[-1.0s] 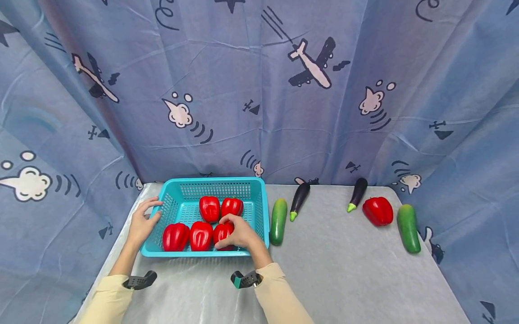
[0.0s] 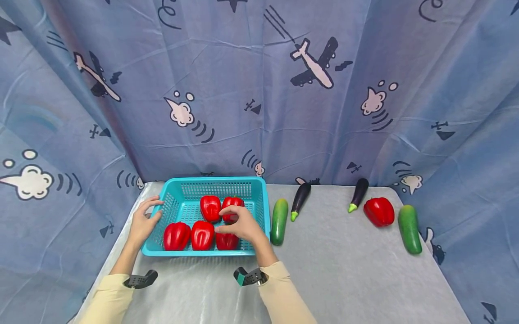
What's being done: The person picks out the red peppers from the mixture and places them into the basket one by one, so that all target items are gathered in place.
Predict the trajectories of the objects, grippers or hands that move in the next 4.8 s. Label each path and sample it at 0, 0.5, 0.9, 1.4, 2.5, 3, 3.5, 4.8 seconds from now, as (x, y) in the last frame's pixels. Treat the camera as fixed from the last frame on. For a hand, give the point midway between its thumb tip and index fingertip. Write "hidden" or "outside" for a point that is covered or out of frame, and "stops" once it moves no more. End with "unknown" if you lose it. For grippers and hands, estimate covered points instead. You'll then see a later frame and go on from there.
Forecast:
right hand: (226, 221) (235, 213) (263, 206) (311, 207) (395, 214) (395, 203) (391, 198) (386, 198)

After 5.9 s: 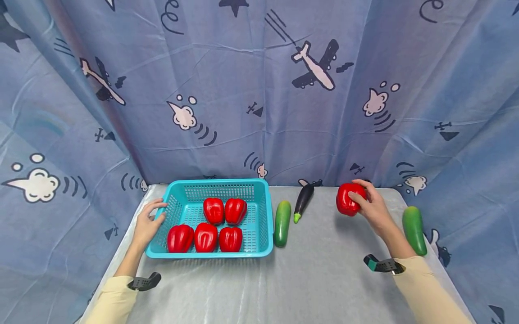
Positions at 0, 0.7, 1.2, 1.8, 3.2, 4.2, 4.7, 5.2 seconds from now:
red bell pepper: (351, 199) (310, 204) (286, 206) (268, 204) (250, 226) (250, 234) stops
right hand: (358, 187) (321, 194) (295, 195) (275, 195) (253, 219) (250, 228) stops

